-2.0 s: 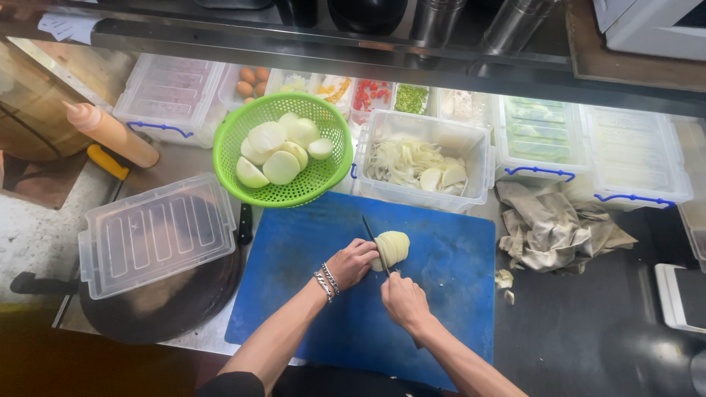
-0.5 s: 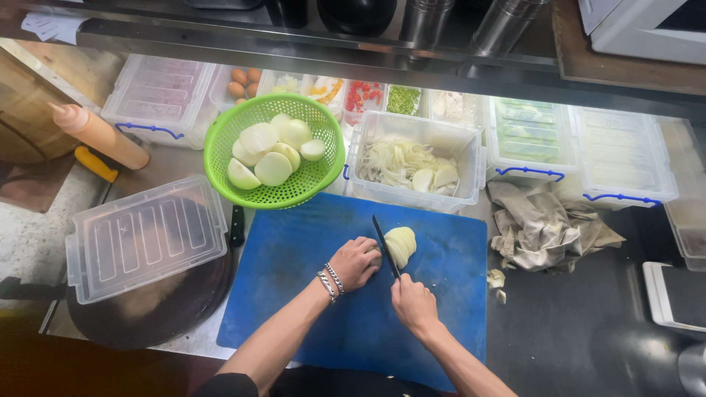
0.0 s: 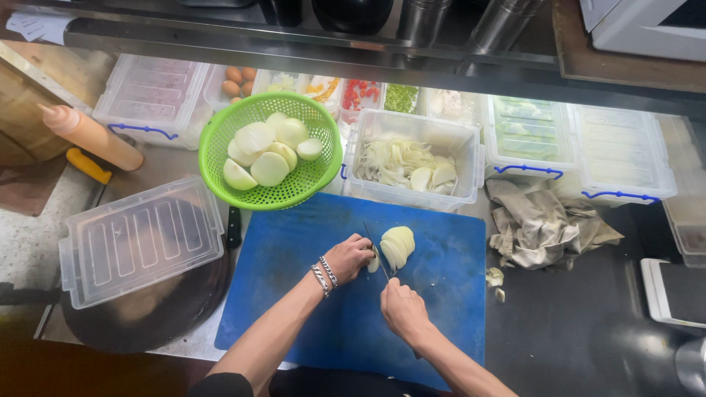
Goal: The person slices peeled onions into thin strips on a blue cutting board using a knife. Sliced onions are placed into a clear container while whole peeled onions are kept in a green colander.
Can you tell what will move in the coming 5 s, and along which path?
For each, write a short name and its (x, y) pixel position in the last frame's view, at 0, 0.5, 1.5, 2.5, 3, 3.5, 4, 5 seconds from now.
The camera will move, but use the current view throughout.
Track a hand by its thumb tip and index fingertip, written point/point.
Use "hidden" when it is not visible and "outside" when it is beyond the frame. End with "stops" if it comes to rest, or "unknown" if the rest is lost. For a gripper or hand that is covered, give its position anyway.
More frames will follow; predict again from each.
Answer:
kitchen knife with dark blade and wooden handle: (382, 265) (378, 256) (377, 261) (375, 267) (370, 255) (371, 261) stops

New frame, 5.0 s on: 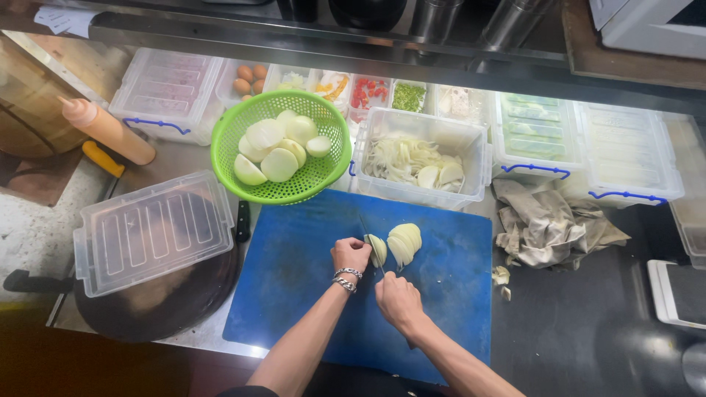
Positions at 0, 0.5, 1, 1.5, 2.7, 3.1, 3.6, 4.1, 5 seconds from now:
kitchen knife with dark blade and wooden handle: (377, 259) (374, 254) (377, 258) (374, 253) (376, 262) (378, 265) (401, 259) (395, 271) (447, 226)
left hand: (367, 246)/(368, 248) (366, 246)/(369, 251) (367, 242)/(369, 251) (365, 245)/(368, 245) (362, 243)/(366, 245) (363, 244)/(366, 246) (386, 251)/(366, 225) (387, 253)/(370, 234) (401, 217)/(395, 203)
right hand: (384, 282)/(389, 291) (381, 277)/(385, 288) (385, 282)/(389, 293) (380, 276)/(383, 287) (383, 282)/(386, 295) (383, 286)/(386, 297) (410, 282)/(416, 301) (402, 294)/(409, 312) (459, 247)/(459, 276)

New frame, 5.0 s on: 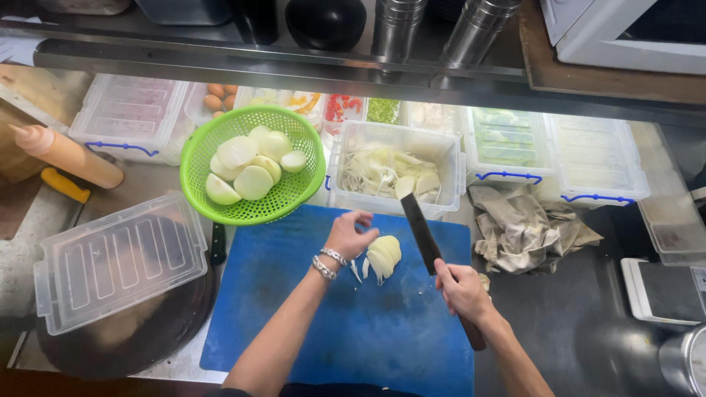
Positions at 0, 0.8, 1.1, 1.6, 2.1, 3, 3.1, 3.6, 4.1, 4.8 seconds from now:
kitchen knife with dark blade and wooden handle: (425, 240) (410, 287) (403, 287) (433, 210) (429, 258) (427, 281) (427, 281) (427, 279) (429, 279) (405, 279)
left hand: (379, 232)/(373, 218) (401, 281)/(366, 243) (390, 276)/(366, 248) (409, 188)/(382, 161) (383, 278)/(376, 236) (382, 281)/(378, 280) (378, 290)/(377, 281) (394, 248)/(382, 243) (387, 226)/(384, 220) (383, 257)/(376, 233)
right hand: (437, 262)/(439, 291) (423, 307)/(439, 327) (414, 307)/(432, 326) (444, 238)/(456, 264) (444, 280)/(451, 304) (438, 301)/(443, 322) (439, 302)/(443, 322) (437, 299)/(443, 320) (442, 297)/(445, 319) (416, 298)/(429, 315)

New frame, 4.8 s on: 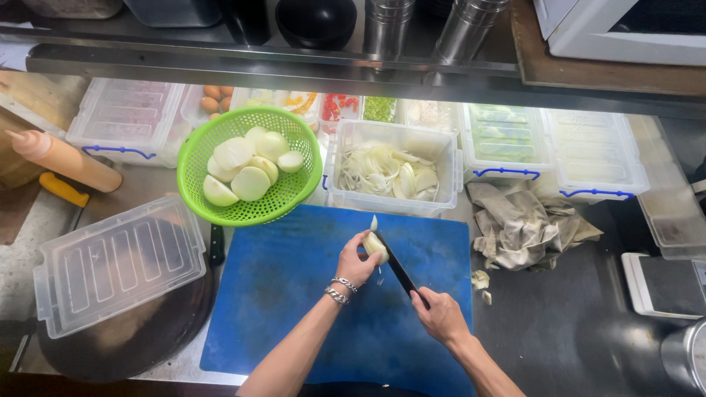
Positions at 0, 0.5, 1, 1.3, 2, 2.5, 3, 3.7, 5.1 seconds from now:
kitchen knife with dark blade and wooden handle: (402, 276) (434, 221) (431, 257) (417, 281) (388, 284) (440, 184) (438, 185) (435, 192) (445, 214)
sliced peeled onion half: (375, 247) (389, 167) (387, 174) stops
left hand: (379, 255)/(372, 231) (387, 189)/(369, 149) (367, 238)/(372, 209) (371, 261)/(370, 245) (379, 272)/(378, 261) (405, 176)/(401, 157) (331, 222)/(336, 219) (385, 177)/(387, 145) (261, 189)/(244, 169)
right hand: (413, 295)/(425, 312) (442, 251)/(449, 273) (441, 283)/(452, 310) (430, 303)/(434, 317) (395, 303)/(401, 316) (447, 207)/(448, 215) (447, 207)/(445, 216) (443, 214)/(442, 221) (454, 238)/(451, 245)

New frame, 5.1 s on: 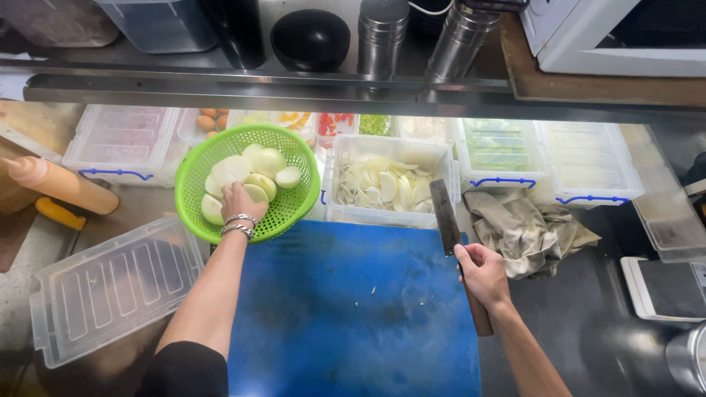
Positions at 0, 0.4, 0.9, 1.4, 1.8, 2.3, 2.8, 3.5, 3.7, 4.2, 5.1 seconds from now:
kitchen knife with dark blade and wooden handle: (447, 225) (420, 213) (428, 223) (449, 268) (438, 273) (384, 285) (366, 277) (375, 291) (376, 289) (368, 270) (366, 266)
peeled onion half: (253, 196) (253, 194) (267, 184) (356, 239) (358, 258) (324, 270) (341, 270) (355, 272) stops
left hand: (261, 205)/(244, 187) (266, 213)/(246, 185) (270, 172)/(255, 170) (334, 223)/(365, 228) (339, 248)/(373, 240) (335, 287)/(328, 258) (328, 286)/(348, 263) (340, 287)/(362, 268) (339, 285)/(361, 269) (337, 287)/(357, 270) (345, 288)/(361, 269)
right hand: (457, 249)/(454, 256) (428, 236)/(426, 244) (437, 249)/(433, 257) (457, 295)/(451, 302) (443, 299)/(440, 314) (383, 304)/(385, 313) (371, 304)/(377, 317) (378, 312)/(383, 324) (381, 312)/(386, 326) (373, 294)/(378, 301) (371, 288)/(377, 296)

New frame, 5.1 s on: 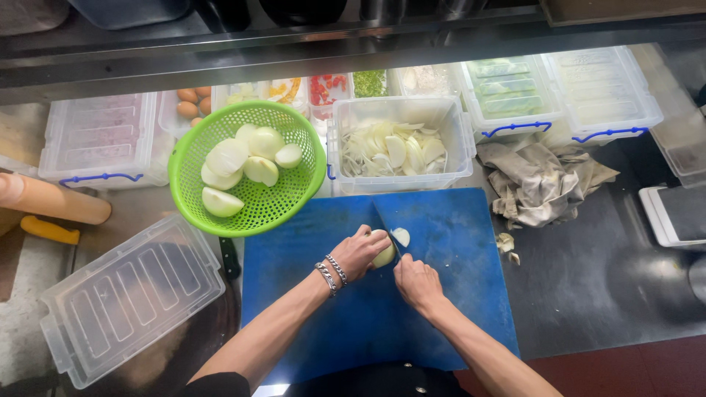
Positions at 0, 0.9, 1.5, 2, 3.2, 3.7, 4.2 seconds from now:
kitchen knife with dark blade and wooden handle: (392, 240) (390, 240) (400, 256) (396, 248) (399, 258) (390, 241) (393, 251)
right hand: (401, 263)/(407, 270) (400, 261)/(406, 268) (408, 279)/(414, 288) (404, 270)/(411, 278) (411, 284)/(416, 296) (399, 264)/(405, 271) (403, 277)/(409, 284)

